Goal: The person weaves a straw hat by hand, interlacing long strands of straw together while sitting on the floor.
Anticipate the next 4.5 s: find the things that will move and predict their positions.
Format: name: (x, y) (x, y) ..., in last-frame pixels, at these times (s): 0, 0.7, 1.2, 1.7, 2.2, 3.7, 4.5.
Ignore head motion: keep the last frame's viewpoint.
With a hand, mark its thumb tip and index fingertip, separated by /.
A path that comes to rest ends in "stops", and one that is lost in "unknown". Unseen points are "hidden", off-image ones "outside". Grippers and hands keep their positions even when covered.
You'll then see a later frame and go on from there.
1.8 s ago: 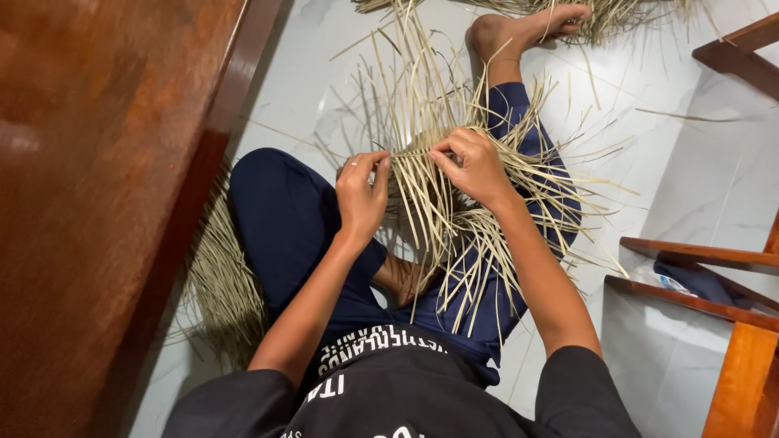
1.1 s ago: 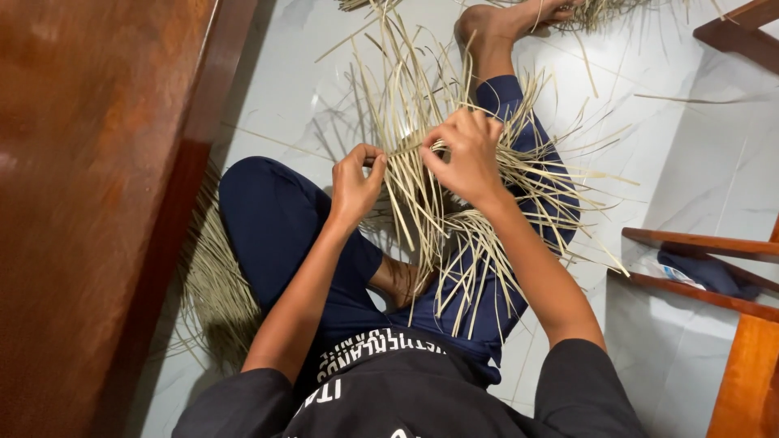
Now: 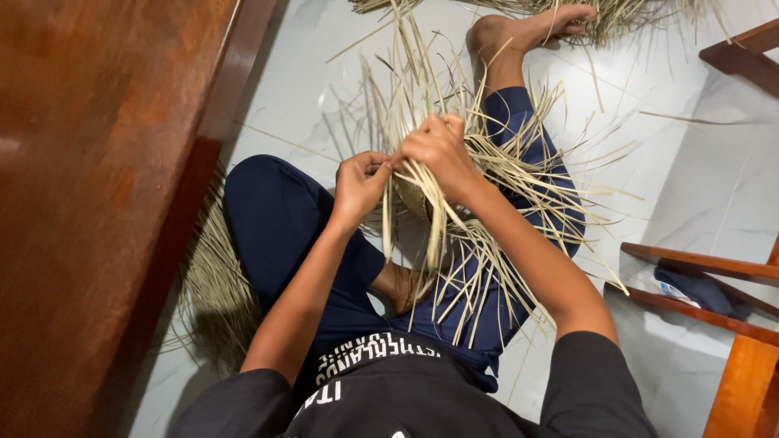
left hand: (389, 162)/(395, 159) (394, 161)/(396, 158) (395, 162)/(399, 158) (396, 163)/(402, 163) (401, 163)/(405, 160) (402, 164)/(401, 168) (406, 160)/(405, 167)
right hand: (393, 171)/(400, 164) (401, 176)/(408, 173) (392, 152)/(410, 144) (408, 173)/(408, 172) (401, 161)/(412, 152) (399, 156)/(426, 149) (407, 172)/(409, 169)

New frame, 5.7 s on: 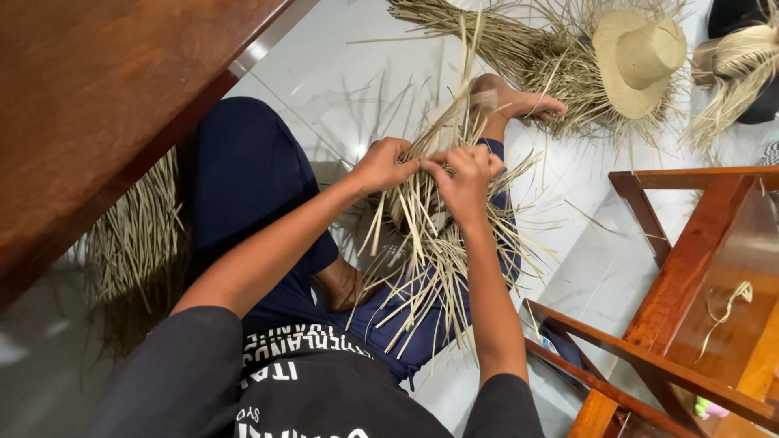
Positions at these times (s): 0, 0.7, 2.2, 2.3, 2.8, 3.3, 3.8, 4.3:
partly woven straw hat: (432, 201) (434, 200) (460, 190) (459, 191) (461, 194) (461, 194) (461, 194) (453, 201)
single straw strand: hidden hidden hidden hidden (568, 299) (537, 160) (445, 144) (460, 179)
left hand: (418, 170)/(415, 172) (421, 167)/(411, 174) (445, 148)/(433, 150) (444, 143)/(430, 148) (437, 85)/(416, 101) (550, 162)/(544, 159) (414, 129)/(411, 131) (399, 162)/(401, 158)
right hand: (421, 162)/(433, 163) (433, 160)/(433, 167) (441, 285)/(445, 304) (466, 285)/(467, 296) (564, 325)/(549, 313) (511, 156)/(538, 153) (468, 155)/(471, 153) (455, 161)/(458, 161)

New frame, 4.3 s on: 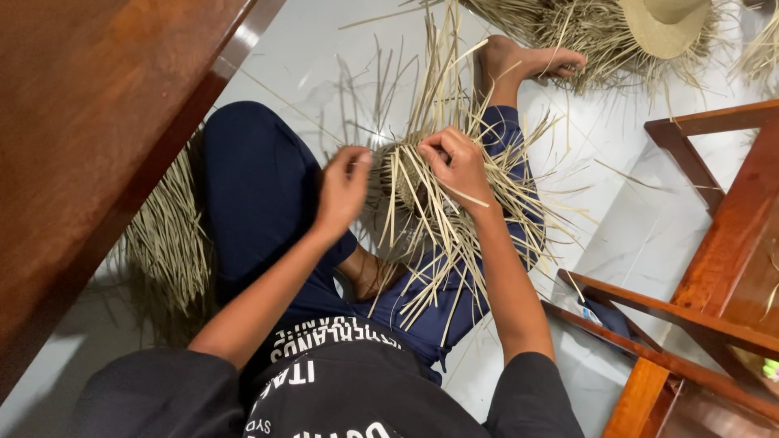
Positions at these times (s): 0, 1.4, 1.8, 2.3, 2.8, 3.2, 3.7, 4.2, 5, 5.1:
partly woven straw hat: (432, 185) (455, 170) (455, 170) (455, 170) (455, 170) (455, 170) (455, 170) (444, 179) (450, 185) (452, 184)
thin curved straw strand: hidden (492, 160) (523, 181) (509, 211) (691, 293) (706, 216) (433, 127) (436, 164) hidden hidden
left hand: (364, 155)/(366, 151) (451, 177)/(442, 185) (448, 195)/(441, 208) (471, 205)/(461, 213) (577, 263)/(570, 274) (566, 303)/(573, 279) (422, 116)/(418, 122) (359, 140)/(360, 142) (408, 140)/(412, 140) (409, 140)/(413, 139)
right hand: (418, 147)/(421, 146) (521, 140)/(524, 141) (607, 152)/(617, 145) (549, 220)/(542, 214) (607, 266)/(611, 272) (613, 201)/(615, 174) (432, 127)/(443, 77) (425, 134)/(427, 136) (449, 138)/(455, 141) (437, 141)/(444, 141)

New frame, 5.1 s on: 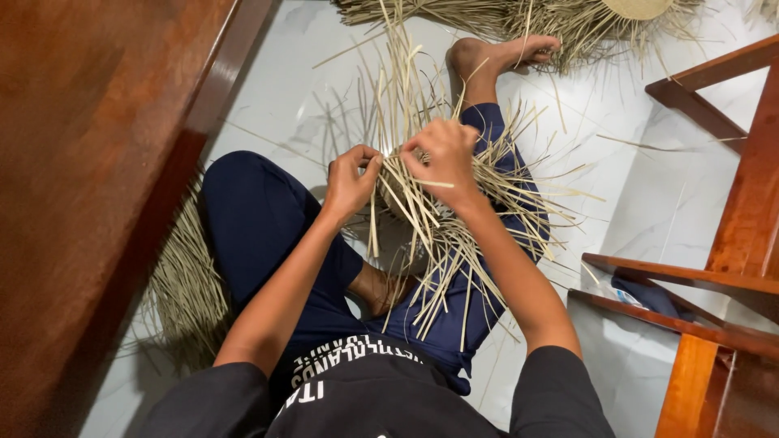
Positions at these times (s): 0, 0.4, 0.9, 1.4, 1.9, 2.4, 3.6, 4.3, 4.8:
left hand: (378, 157)/(383, 156) (381, 158)/(386, 155) (381, 156)/(385, 154) (382, 158)/(386, 152) (387, 156)/(391, 152) (387, 156)/(387, 159) (389, 150)/(386, 162) (391, 146)/(388, 161) (418, 139)/(407, 158)
right hand: (405, 153)/(411, 151) (388, 170)/(395, 157) (390, 161)/(395, 163) (387, 156)/(397, 152) (387, 147)/(401, 142) (402, 153)/(402, 159) (416, 245)/(419, 249) (434, 240)/(432, 257) (535, 304)/(545, 319)

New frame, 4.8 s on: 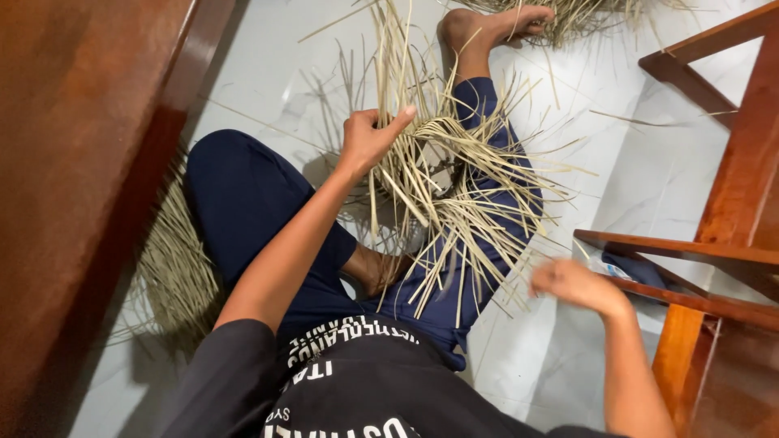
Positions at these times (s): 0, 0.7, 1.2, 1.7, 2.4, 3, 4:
partly woven straw hat: (432, 168) (418, 178) (406, 188) (401, 188) (414, 186) (413, 191) (382, 184)
left hand: (406, 115)/(396, 136) (391, 135)/(374, 144) (345, 160)/(340, 162) (343, 180)/(340, 177) (376, 160)/(370, 163) (401, 158)/(377, 171) (336, 170)/(336, 166)
right hand: (526, 282)/(537, 296) (418, 174)/(420, 171) (394, 200)/(379, 162) (358, 205)/(360, 197) (364, 218)/(368, 217) (410, 184)/(396, 171) (304, 174)/(282, 169)

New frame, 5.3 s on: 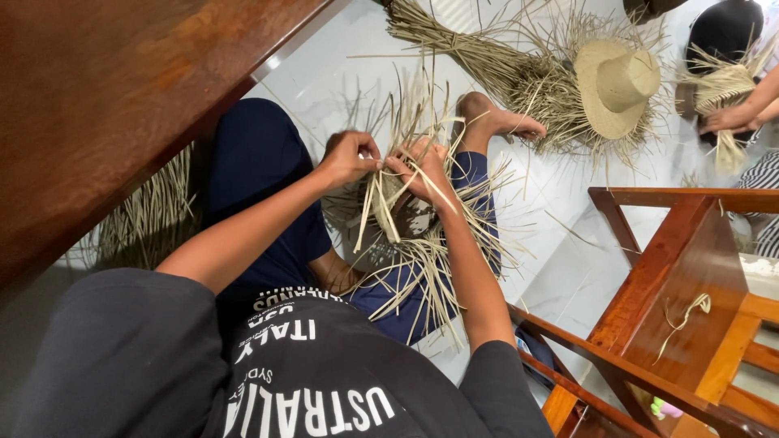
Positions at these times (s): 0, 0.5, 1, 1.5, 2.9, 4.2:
left hand: (381, 167)/(380, 161) (383, 163)/(383, 164) (382, 164)/(387, 162) (387, 165)/(388, 165) (390, 171)/(385, 174) (395, 174)/(388, 179)
right hand: (385, 163)/(396, 163) (380, 176)/(392, 170) (389, 160)/(400, 158) (391, 156)/(394, 155) (393, 161)/(402, 163) (402, 165)/(410, 177)

